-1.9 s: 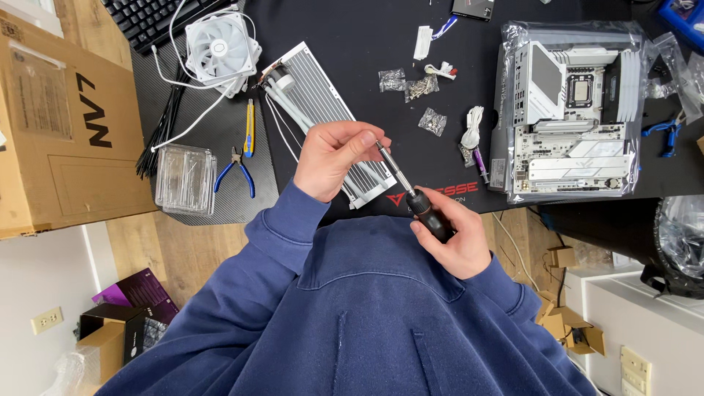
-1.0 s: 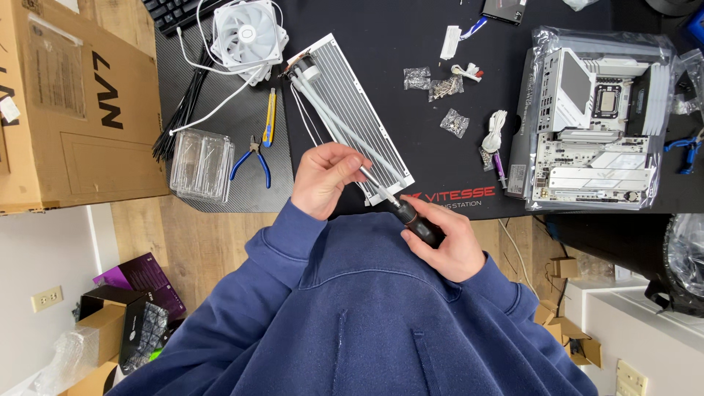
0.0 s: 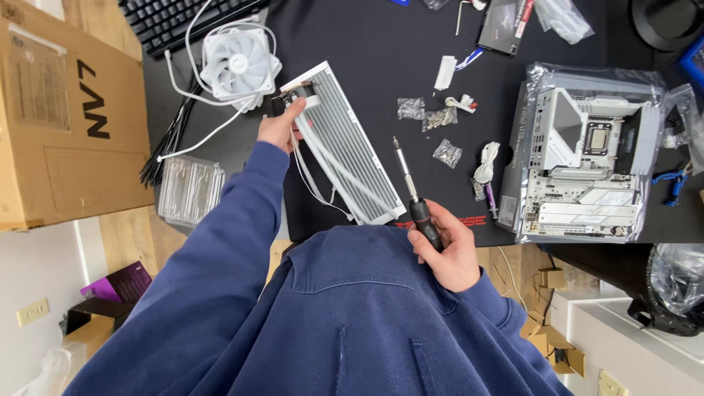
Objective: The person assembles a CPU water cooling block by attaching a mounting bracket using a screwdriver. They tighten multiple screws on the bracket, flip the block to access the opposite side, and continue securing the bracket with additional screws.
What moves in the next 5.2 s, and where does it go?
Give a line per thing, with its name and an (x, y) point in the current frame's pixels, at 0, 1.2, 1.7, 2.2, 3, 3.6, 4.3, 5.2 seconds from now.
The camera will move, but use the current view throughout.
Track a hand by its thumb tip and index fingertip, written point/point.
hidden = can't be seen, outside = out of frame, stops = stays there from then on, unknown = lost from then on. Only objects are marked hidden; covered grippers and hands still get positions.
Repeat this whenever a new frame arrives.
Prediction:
black and orange screwdriver: (418, 207) (478, 218) (483, 250) (474, 224) (465, 198) (433, 207) (456, 266) (406, 349)
CPU water block with copper plate and bracket: (297, 99) (391, 266) (393, 308) (384, 305) (380, 257) (368, 273) (356, 260) (336, 262)
left hand: (308, 98)/(300, 116) (379, 276)/(349, 222) (334, 266)/(371, 230) (376, 283)/(378, 265) (364, 234)/(365, 208) (363, 249)/(361, 224) (356, 247)/(353, 218) (342, 264)/(339, 222)
right hand: (413, 234)/(420, 203) (440, 256)/(447, 226) (428, 288)/(450, 259) (424, 262)/(439, 237) (415, 230)/(422, 204) (396, 221)/(396, 233) (420, 268)/(415, 291) (404, 391)/(419, 369)

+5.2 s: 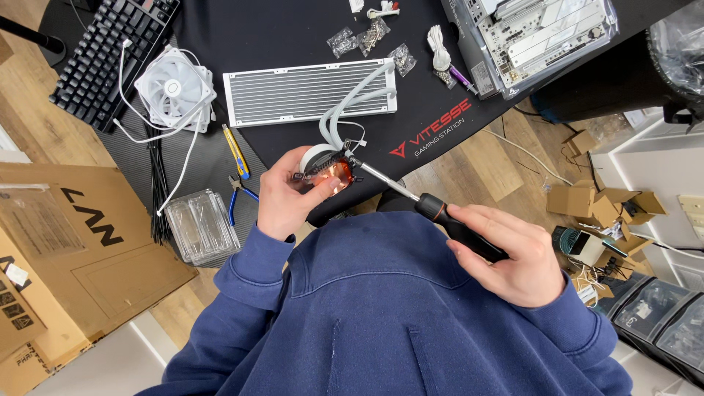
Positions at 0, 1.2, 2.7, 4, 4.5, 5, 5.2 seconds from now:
black and orange screwdriver: (429, 205) (422, 216) (416, 249) (414, 245) (409, 242) stops
CPU water block with copper plate and bracket: (324, 169) (341, 177) (343, 196) (340, 192) stops
left hand: (339, 180)/(316, 149) (356, 190)/(331, 162) (356, 209)/(340, 179) (353, 204)/(334, 173) (352, 204)/(334, 173) (351, 206)/(348, 182) (350, 204)/(347, 182)
right hand: (449, 243)/(449, 212) (448, 241)/(439, 222) (385, 231)/(395, 230) (376, 221)/(382, 216) (380, 212)/(378, 218) (373, 218)/(372, 220) (373, 223)/(377, 216)

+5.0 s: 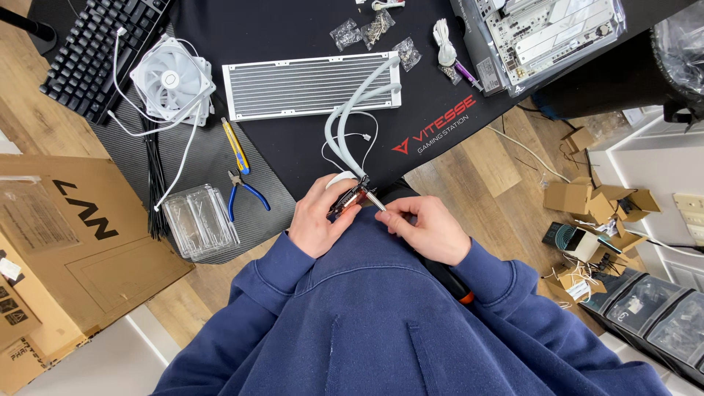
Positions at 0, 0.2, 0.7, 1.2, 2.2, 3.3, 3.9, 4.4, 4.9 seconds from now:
black and orange screwdriver: (417, 245) (415, 245) (413, 246) (411, 245) (412, 243) (410, 242) (408, 210) (411, 209) (411, 203)
CPU water block with copper plate and bracket: (345, 194) (344, 191) (343, 191) (341, 191) (339, 189) (337, 195) (331, 180) (332, 185) (335, 178)
left hand: (359, 205)/(356, 181) (357, 203)/(355, 181) (357, 203)/(355, 182) (354, 202)/(354, 182) (351, 201)/(351, 181) (349, 203)/(348, 186) (343, 188)/(340, 169) (348, 193)/(344, 171) (348, 193)/(344, 170)
right hand: (381, 217)/(380, 220) (381, 223)/(385, 215) (378, 220)/(384, 216) (376, 212)/(377, 214) (364, 215)/(374, 222) (433, 254)/(418, 233) (436, 245)/(431, 225) (440, 222)/(427, 219) (430, 227)/(426, 215)

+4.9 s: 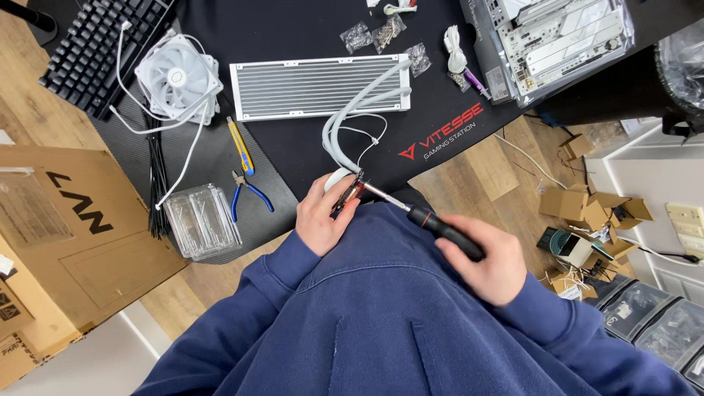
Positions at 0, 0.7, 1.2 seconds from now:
right hand: (439, 241)/(434, 229) (446, 228)/(437, 249) (437, 255)/(437, 230)

